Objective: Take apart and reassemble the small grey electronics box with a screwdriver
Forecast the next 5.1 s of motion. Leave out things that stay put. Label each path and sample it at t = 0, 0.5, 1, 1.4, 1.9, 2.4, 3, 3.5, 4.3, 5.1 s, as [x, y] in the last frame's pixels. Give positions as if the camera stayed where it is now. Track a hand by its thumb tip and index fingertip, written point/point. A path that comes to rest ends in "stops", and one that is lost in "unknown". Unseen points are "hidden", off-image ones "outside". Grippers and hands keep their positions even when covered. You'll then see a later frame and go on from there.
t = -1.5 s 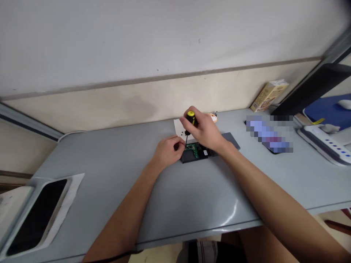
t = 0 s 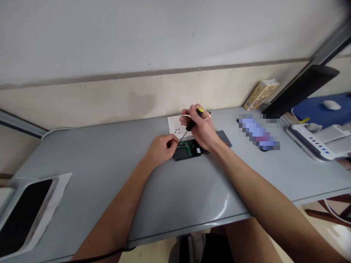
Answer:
right hand: [192, 105]/[192, 116] [191, 105]/[195, 115] [196, 103]/[192, 112] [201, 98]/[189, 108] [200, 100]/[192, 110] [199, 99]/[191, 110] [196, 102]/[191, 111] [198, 99]/[190, 108] [192, 107]/[193, 115] [195, 106]/[195, 114]

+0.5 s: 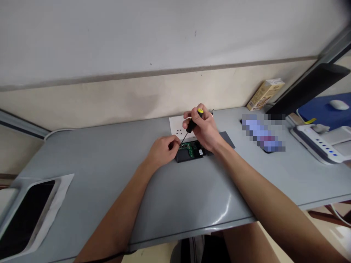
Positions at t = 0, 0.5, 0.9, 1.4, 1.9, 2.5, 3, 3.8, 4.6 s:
right hand: [194, 106]/[197, 116] [198, 104]/[194, 113] [203, 99]/[191, 109] [202, 101]/[194, 111] [201, 99]/[193, 111] [199, 103]/[193, 112] [201, 100]/[192, 109] [194, 109]/[195, 116] [198, 107]/[197, 115]

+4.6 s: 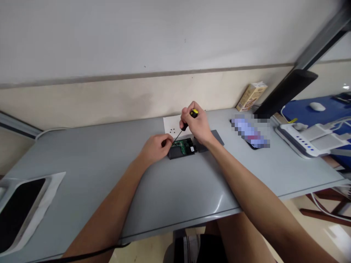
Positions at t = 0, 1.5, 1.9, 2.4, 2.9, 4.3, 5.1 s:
black and yellow screwdriver: [185, 127] [208, 144] [197, 145] [198, 119] [193, 122] [195, 128] [192, 123]
grey box base with circuit board: [182, 149] [182, 149] [184, 150] [193, 150] [189, 143] stops
grey vented box cover: [211, 140] [198, 148] [186, 149] [192, 146] [189, 140] [186, 140] [188, 137]
left hand: [169, 142]/[173, 144] [177, 159]/[176, 141] [181, 160]/[179, 129] [188, 156]/[187, 142] [177, 139]/[172, 152] [174, 147]/[177, 145] [175, 146]/[178, 143]
right hand: [186, 105]/[187, 113] [203, 156]/[198, 142] [190, 157]/[185, 144] [206, 109]/[199, 118] [201, 113]/[195, 120] [201, 115]/[200, 122] [199, 112]/[194, 121]

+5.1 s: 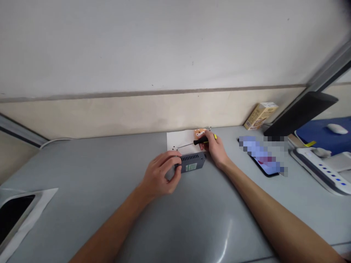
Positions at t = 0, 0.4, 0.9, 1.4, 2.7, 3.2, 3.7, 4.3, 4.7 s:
black and yellow screwdriver: [197, 142] [198, 142] [203, 140] [213, 146] [198, 140] [205, 136] [204, 138] [203, 140] [208, 140]
grey box base with circuit board: [192, 165] [184, 166] [185, 167] [187, 166] [189, 167] [188, 165] [191, 174] [192, 177] [196, 180]
grey vented box cover: [192, 160] [184, 161] [186, 162] [187, 163] [188, 162] [186, 158] [191, 174] [192, 178] [196, 177]
left hand: [177, 168]/[181, 166] [174, 166]/[178, 162] [180, 166]/[185, 163] [184, 164]/[190, 161] [176, 164]/[182, 160] [177, 167]/[174, 160] [183, 166]/[181, 165] [187, 199]/[183, 174] [185, 185]/[184, 177]
right hand: [205, 130]/[200, 140] [206, 130]/[199, 140] [214, 130]/[210, 137] [219, 131]/[219, 139] [206, 130]/[199, 139] [217, 126]/[210, 134] [215, 126]/[208, 135] [216, 127]/[209, 136] [221, 131]/[216, 137]

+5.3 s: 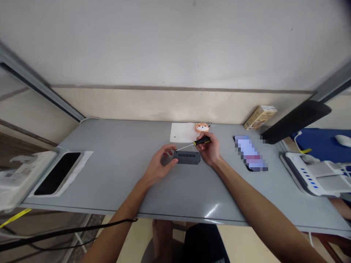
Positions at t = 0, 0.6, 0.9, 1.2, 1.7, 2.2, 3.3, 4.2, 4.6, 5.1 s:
black and yellow screwdriver: [196, 142] [197, 142] [196, 143] [198, 143] [197, 144] [200, 138] [217, 136] [216, 142] [217, 142] [220, 140]
left hand: [176, 159]/[175, 148] [179, 162]/[177, 149] [178, 163]/[174, 147] [178, 162]/[174, 147] [178, 163]/[174, 146] [176, 162]/[177, 152] [179, 158]/[182, 147] [188, 156]/[196, 149] [189, 156]/[197, 149] [186, 156]/[194, 148]
right hand: [205, 134]/[203, 140] [205, 134]/[203, 139] [205, 133]/[202, 139] [206, 133]/[203, 140] [205, 134]/[203, 140] [208, 131]/[204, 136] [228, 130]/[223, 134] [226, 134]/[224, 139] [227, 134]/[224, 139] [230, 133]/[228, 138]

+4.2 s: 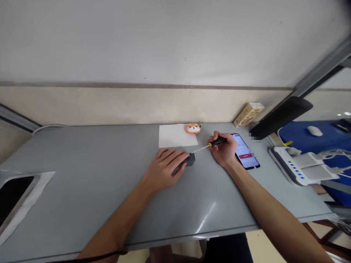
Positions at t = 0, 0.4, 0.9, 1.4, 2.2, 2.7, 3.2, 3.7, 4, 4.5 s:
black and yellow screwdriver: [211, 144] [211, 145] [214, 142] [216, 141] [215, 143] [215, 141] [213, 144] [213, 142] [212, 142] [211, 161]
left hand: [182, 164]/[190, 155] [183, 164]/[191, 155] [180, 164]/[188, 154] [167, 152]/[172, 154] [168, 153]/[170, 154] [169, 152]/[171, 154] [172, 158]/[174, 154] [171, 165]/[173, 155] [170, 157]/[171, 152] [168, 152]/[171, 151]
right hand: [220, 134]/[218, 140] [221, 134]/[219, 140] [224, 134]/[222, 139] [225, 133]/[224, 138] [225, 136]/[223, 138] [225, 135]/[223, 138] [223, 135]/[222, 139] [223, 135]/[221, 139] [223, 135]/[222, 139] [215, 151]/[213, 159]

